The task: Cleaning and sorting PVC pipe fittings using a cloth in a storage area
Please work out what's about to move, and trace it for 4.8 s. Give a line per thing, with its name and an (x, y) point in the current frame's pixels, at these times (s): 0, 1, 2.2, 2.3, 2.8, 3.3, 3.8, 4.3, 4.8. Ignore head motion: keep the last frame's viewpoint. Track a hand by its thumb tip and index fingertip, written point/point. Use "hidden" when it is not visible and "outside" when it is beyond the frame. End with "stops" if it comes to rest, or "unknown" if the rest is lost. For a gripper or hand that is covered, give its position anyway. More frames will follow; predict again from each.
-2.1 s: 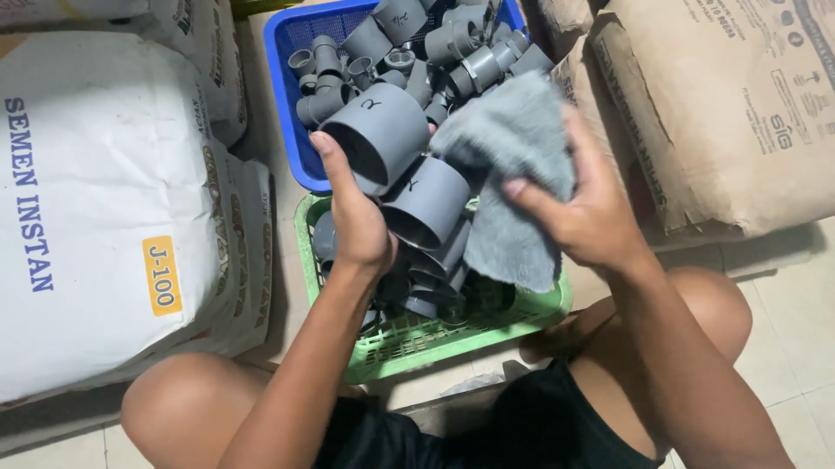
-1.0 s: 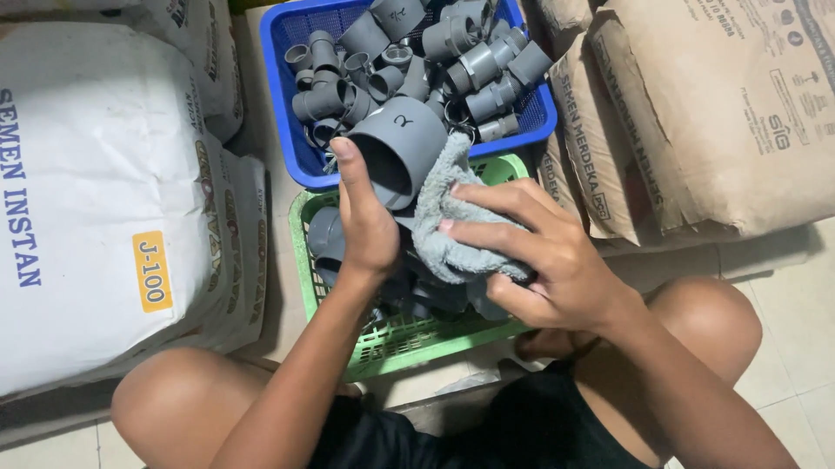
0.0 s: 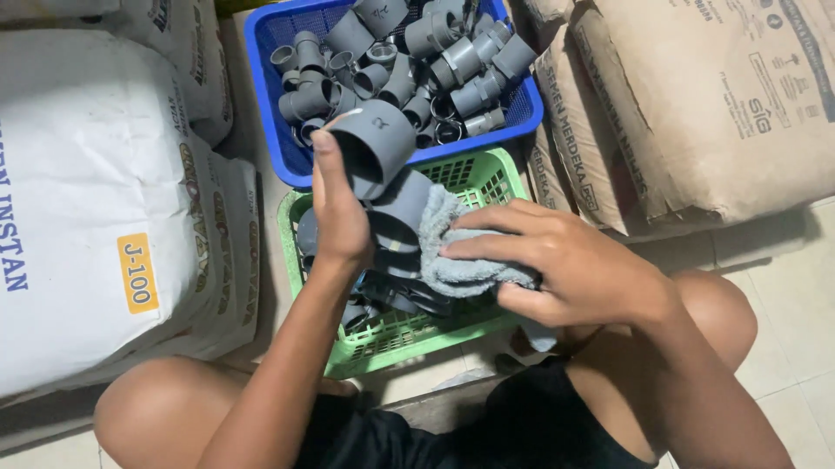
gray-blue cleaning cloth: (467, 250) (548, 138) (469, 150) (473, 164) (487, 134) (518, 139) (545, 128) (521, 156) (545, 177)
tied bundle of gray PVC couplings: (394, 202) (450, 130) (351, 100) (350, 99) (390, 105) (401, 115) (434, 112) (438, 93) (468, 108)
left hand: (315, 142)/(359, 118) (311, 33)/outside (322, 43)/outside (259, 36)/outside (333, 19)/outside outside (414, 55)/(418, 15) (495, 119)/(468, 94) (534, 137)/(513, 127)
right hand: (521, 289)/(450, 252) (502, 161)/(512, 50) (495, 209)/(467, 120) (501, 220)/(462, 151) (473, 209)/(486, 95) (509, 166)/(502, 112) (539, 136)/(528, 81) (491, 221)/(505, 116) (499, 200)/(503, 171)

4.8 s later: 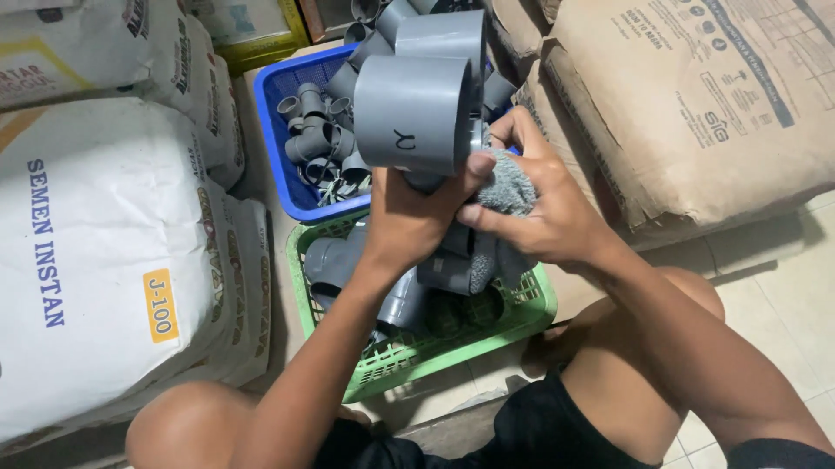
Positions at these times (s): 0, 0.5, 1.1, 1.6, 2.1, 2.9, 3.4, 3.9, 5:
gray-blue cleaning cloth: (502, 195) (536, 150) (471, 235) (474, 169) (493, 182) (454, 198) (488, 249) (480, 282) (498, 272)
tied bundle of gray PVC couplings: (428, 143) (411, 131) (429, 131) (388, 120) (418, 134) (331, 136) (399, 193) (409, 209) (420, 238)
left hand: (483, 162)/(469, 155) (455, 142)/(451, 144) (476, 174)/(446, 133) (428, 125)/(413, 116) (463, 168)/(452, 150) (232, 77)/(316, 56) (292, 78)/(399, 82) (329, 84)/(394, 74) (373, 214)/(417, 211)
right hand: (465, 218)/(468, 193) (578, 124)/(604, 41) (483, 210)/(457, 162) (460, 222)/(458, 137) (483, 202)/(467, 153) (475, 236)/(452, 189) (466, 214)/(435, 145) (449, 239)/(429, 172) (429, 207)/(430, 200)

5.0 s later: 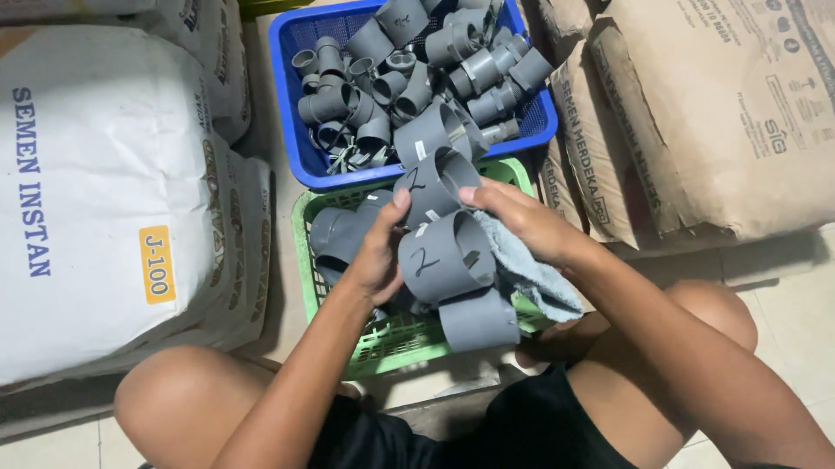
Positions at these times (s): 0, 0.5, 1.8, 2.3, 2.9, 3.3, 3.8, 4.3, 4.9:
gray-blue cleaning cloth: (528, 267) (512, 192) (475, 177) (449, 179) (456, 176) (417, 200) (442, 174) (449, 174) (439, 184)
tied bundle of gray PVC couplings: (446, 221) (396, 188) (425, 221) (387, 194) (404, 201) (375, 182) (398, 201) (397, 206) (395, 208)
left hand: (399, 190)/(443, 191) (376, 178)/(396, 161) (394, 193)/(425, 174) (424, 204)/(430, 201) (442, 222)/(439, 251) (373, 185)/(389, 163) (413, 212)/(422, 186) (412, 210)/(425, 191) (397, 201)/(403, 185)
right hand: (465, 190)/(459, 180) (510, 170)/(516, 113) (446, 228)/(469, 153) (475, 206)/(461, 134) (477, 200)/(453, 155) (459, 260)/(416, 211) (473, 233)/(442, 154) (485, 212)/(440, 144) (477, 238)/(432, 173)

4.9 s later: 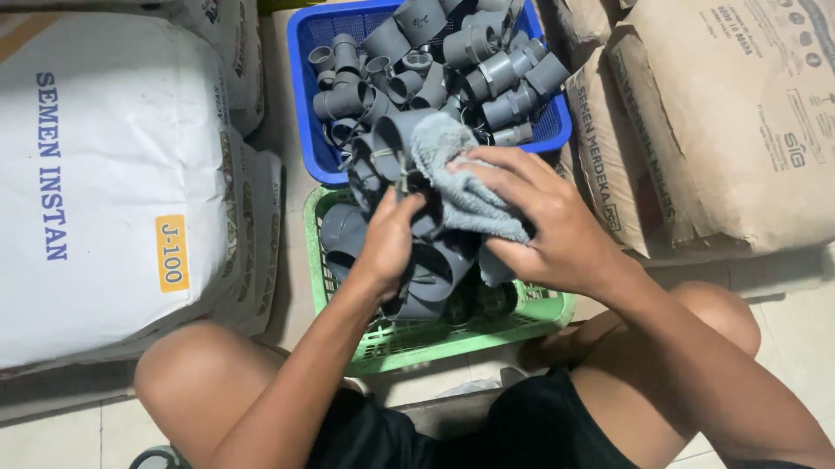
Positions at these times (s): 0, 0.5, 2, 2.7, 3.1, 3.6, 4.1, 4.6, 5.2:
gray-blue cleaning cloth: (463, 182) (459, 186) (519, 162) (530, 237) (602, 235) (580, 219) (543, 112) (495, 152) (476, 186)
tied bundle of gray PVC couplings: (411, 206) (409, 203) (424, 202) (456, 202) (527, 227) (507, 214) (465, 143) (439, 164) (428, 167)
left hand: (414, 200)/(419, 183) (410, 195)/(422, 177) (406, 178)/(423, 177) (455, 166)/(441, 169) (528, 138)/(479, 192) (535, 189)/(482, 205) (498, 76)/(463, 107) (447, 105)/(429, 128) (424, 111)/(399, 131)
right hand: (498, 237)/(457, 171) (491, 246)/(451, 173) (541, 187)/(523, 122) (482, 267)/(506, 171) (559, 232)/(567, 173) (564, 232)/(576, 158) (553, 90)/(572, 52) (490, 190)/(519, 120) (468, 219)/(472, 168)

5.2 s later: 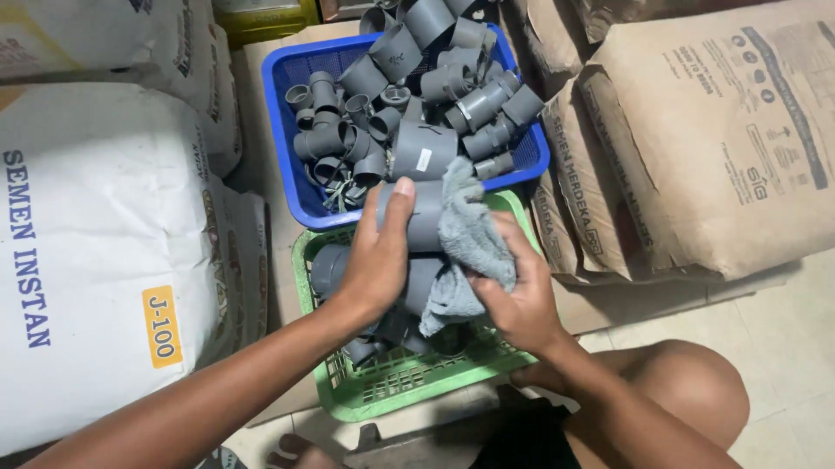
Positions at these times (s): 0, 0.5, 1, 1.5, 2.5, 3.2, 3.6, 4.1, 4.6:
gray-blue cleaning cloth: (467, 241) (462, 234) (445, 244) (446, 245) (434, 273) (449, 238) (440, 234) (438, 239) (477, 281)
tied bundle of gray PVC couplings: (417, 219) (415, 241) (404, 237) (404, 245) (384, 250) (396, 257) (369, 227) (382, 224) (430, 213)
left hand: (414, 173)/(387, 178) (398, 214)/(412, 211) (379, 208)/(401, 223) (398, 196)/(386, 204) (355, 208)/(376, 212) (386, 212)/(399, 217) (328, 187)/(366, 195) (355, 181)/(361, 197) (381, 210)/(379, 232)
right hand: (460, 275)/(463, 224) (454, 269)/(464, 209) (451, 279)/(440, 226) (447, 282)/(438, 223) (454, 297)/(417, 258) (441, 258)/(444, 195) (458, 270)/(445, 210) (388, 314)/(436, 203) (499, 235)/(473, 198)

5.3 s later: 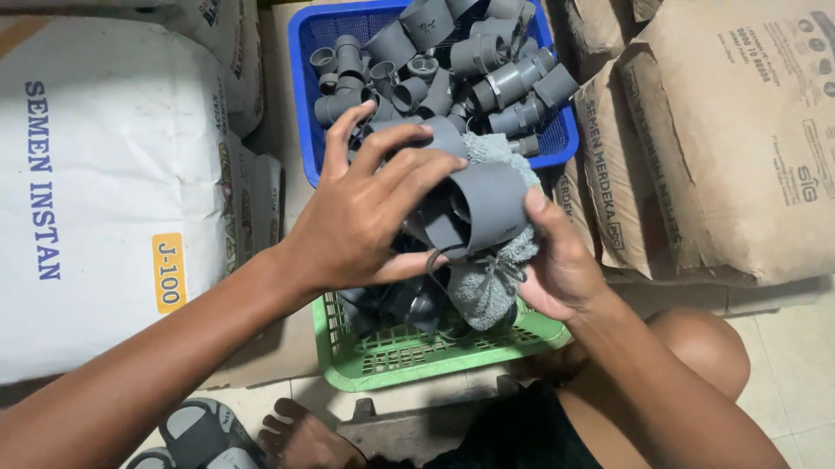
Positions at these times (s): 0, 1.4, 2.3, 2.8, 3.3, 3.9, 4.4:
gray-blue cleaning cloth: (493, 261) (493, 175) (507, 183) (485, 252) (482, 213) (514, 189) (542, 186)
tied bundle of gray PVC couplings: (459, 195) (446, 215) (417, 188) (446, 211) (427, 198) (459, 195) (471, 204)
left hand: (459, 252)/(457, 161) (479, 263)/(460, 160) (438, 167)/(421, 137) (480, 208)/(454, 169) (432, 148)/(435, 144) (474, 168)/(456, 137) (492, 203)/(467, 155)
right hand: (532, 198)/(484, 179) (498, 238)/(485, 172) (554, 232)/(553, 132) (502, 252)/(467, 213) (483, 263)/(476, 170) (498, 213)/(495, 178) (533, 200)/(572, 151)

